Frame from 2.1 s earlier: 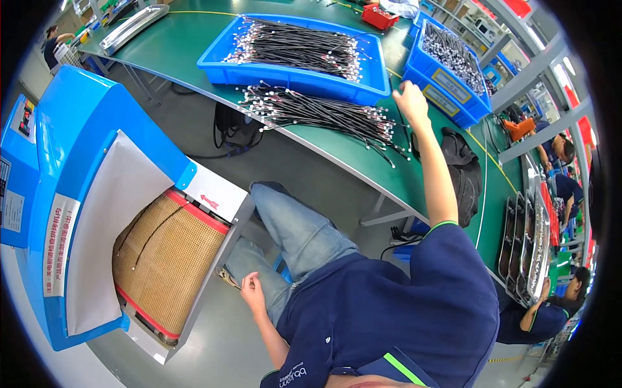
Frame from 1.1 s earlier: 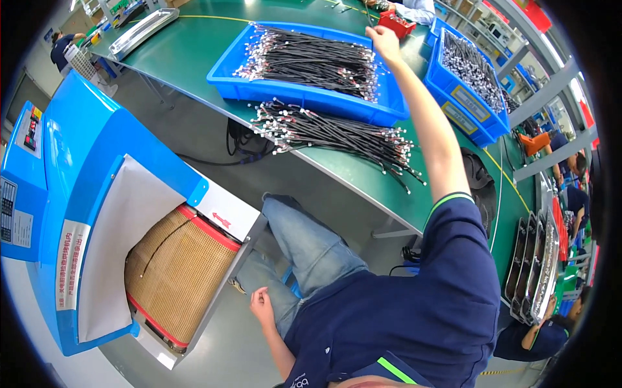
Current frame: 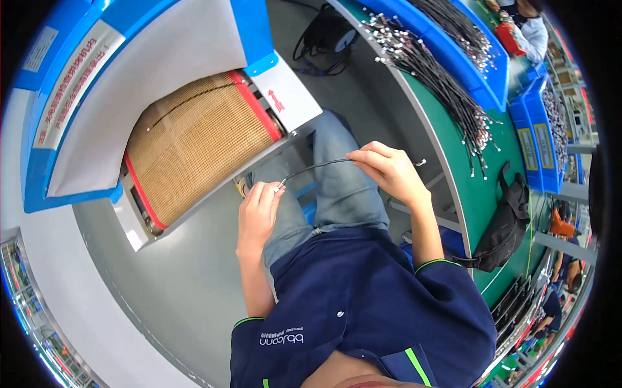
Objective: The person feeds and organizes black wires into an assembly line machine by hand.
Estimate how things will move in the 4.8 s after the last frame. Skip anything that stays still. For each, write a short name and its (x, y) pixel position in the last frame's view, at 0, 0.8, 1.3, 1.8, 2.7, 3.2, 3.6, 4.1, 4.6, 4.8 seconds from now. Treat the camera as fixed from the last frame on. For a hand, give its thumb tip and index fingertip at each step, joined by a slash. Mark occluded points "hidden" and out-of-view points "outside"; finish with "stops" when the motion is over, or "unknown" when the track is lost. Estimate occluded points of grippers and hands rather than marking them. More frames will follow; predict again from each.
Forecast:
black wire with white connectors: (345, 160) (348, 165) (335, 173) (330, 174) (294, 161) (284, 161) (283, 166) (215, 144) (214, 122) (214, 122)
left hand: (284, 191)/(279, 181) (308, 187)/(303, 179) (299, 187)/(296, 180) (295, 188)/(294, 182) (245, 190)/(243, 186) (230, 195)/(227, 192) unknown
right hand: (360, 166)/(351, 155) (324, 179)/(317, 173) (312, 185)/(311, 181) (308, 184)/(308, 178) (334, 153)/(333, 147) (337, 147)/(335, 142) (335, 153)/(336, 150) (266, 131)/(267, 126) (373, 68)/(371, 56) (462, 67)/(464, 58)

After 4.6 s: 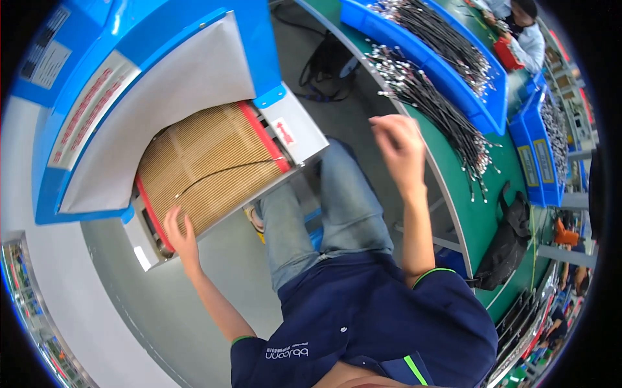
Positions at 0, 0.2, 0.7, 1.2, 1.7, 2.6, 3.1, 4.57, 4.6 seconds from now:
black wire with white connectors: hidden hidden (473, 108) (350, 202) (342, 203) (327, 212) (327, 216) (315, 210) (313, 210)
left hand: (186, 215)/(180, 205) (231, 225)/(228, 216) (267, 229)/(266, 219) (298, 219)/(297, 209) (301, 226)/(299, 220) (302, 232)/(298, 226) (301, 227)/(298, 221) (261, 235)/(258, 233) (259, 235)/(257, 234)
right hand: (376, 132)/(375, 121) (456, 119)/(459, 111) (479, 123)/(481, 121) (359, 205)/(353, 197) (329, 216)/(323, 210) (308, 228)/(306, 224) (309, 227)/(307, 222) (356, 198)/(355, 194) (357, 197)/(356, 192)

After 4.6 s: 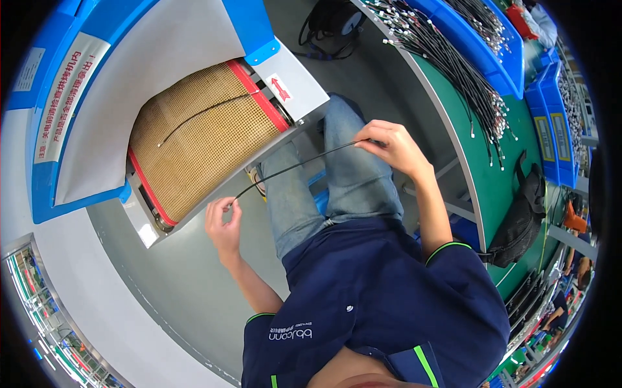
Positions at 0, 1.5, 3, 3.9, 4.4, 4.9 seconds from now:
black wire with white connectors: (296, 165) (282, 177) (187, 120) stops
black wire with white connectors: hidden hidden hidden (449, 134) (349, 158) (337, 157)
left hand: (236, 200)/(232, 199) (221, 212)/(216, 210) (231, 204)/(230, 192) (286, 203)/(267, 171) (286, 191)/(283, 183) (281, 193)/(282, 187)
right hand: (356, 147)/(354, 141) (342, 159)/(345, 155) (520, 87)/(528, 84) (492, 145)/(489, 130) (334, 177)/(326, 167) (295, 187)/(286, 181)

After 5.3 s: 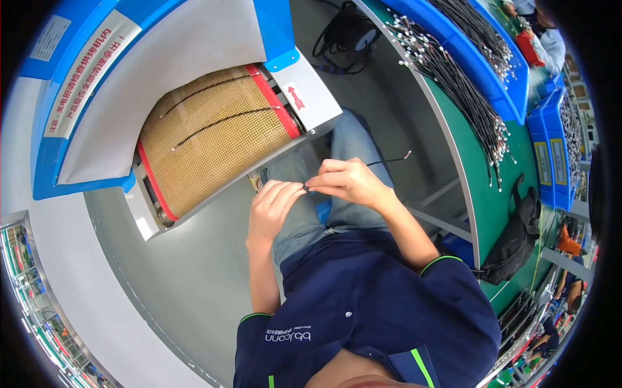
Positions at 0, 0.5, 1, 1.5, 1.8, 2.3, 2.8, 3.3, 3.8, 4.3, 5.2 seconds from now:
black wire with white connectors: (350, 172) (344, 169) (318, 163) (306, 164) (303, 168) (297, 169) (230, 143) (230, 128) stops
left hand: (302, 191)/(298, 184) (293, 191)/(292, 186) (263, 191)/(260, 188) (242, 197)/(239, 195) (241, 200)/(238, 197) (232, 200)/(229, 197) (175, 176)/(172, 175) (173, 179)/(168, 172) (233, 189)/(231, 181) (255, 194)/(254, 184) (277, 220)/(277, 210)
right hand: (316, 190)/(311, 183) (315, 185)/(312, 177) (357, 157)/(354, 150) (370, 153)/(368, 146) (367, 155)/(369, 150) (361, 161)/(362, 156) (280, 143)/(281, 138) (410, 90)/(410, 77) (486, 108)/(492, 108) (513, 118)/(517, 115) (497, 134)/(509, 118)

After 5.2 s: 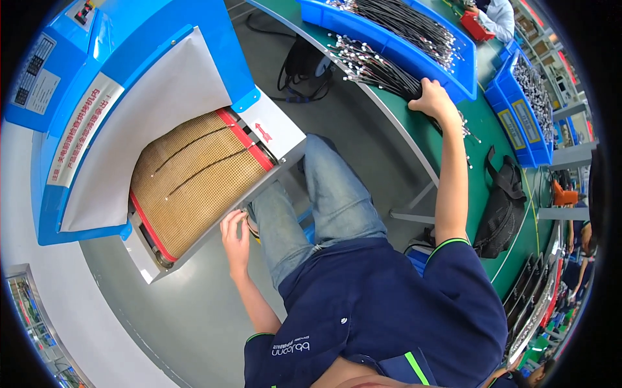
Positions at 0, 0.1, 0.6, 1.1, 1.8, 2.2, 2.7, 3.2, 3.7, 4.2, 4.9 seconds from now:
bundle of black wires: (403, 85) (406, 87) (418, 104) (313, 212) (286, 198) stops
black wire with white connectors: hidden hidden hidden hidden hidden (289, 180) (287, 165) (290, 170) (287, 174) (280, 176) (267, 174)
left hand: (245, 220)/(244, 213) (247, 226)/(247, 219) (323, 212)/(320, 194) (300, 210)/(303, 200) (259, 212)/(263, 208) (257, 192)/(253, 181) (257, 184)/(257, 181) (262, 186)/(258, 180) (263, 197)/(259, 192) (257, 196)/(254, 191) (234, 199)/(232, 196)
right hand: (413, 104)/(423, 86) (416, 109)/(424, 91) (432, 125)/(435, 106) (326, 212)/(309, 199) (296, 193)/(297, 190) (302, 176)/(303, 174) (309, 157)/(304, 153) (269, 181)/(266, 177) (268, 189)/(266, 185) (265, 190)/(264, 187) (288, 168)/(285, 162)

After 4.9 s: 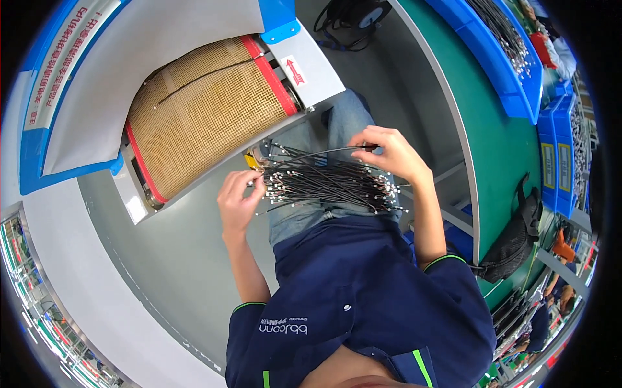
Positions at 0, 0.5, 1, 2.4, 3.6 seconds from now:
black wire with white connectors: (321, 152) (314, 148) (314, 152) (211, 111) (211, 111)
left hand: (260, 177)/(258, 173) (238, 184)/(235, 180) (227, 188)/(224, 185) (246, 173)/(245, 162) (303, 185)/(302, 180)
right hand: (354, 153)/(352, 143) (376, 139)/(375, 133) (373, 143)/(375, 139) (327, 181)/(329, 177) (319, 185)/(312, 179)

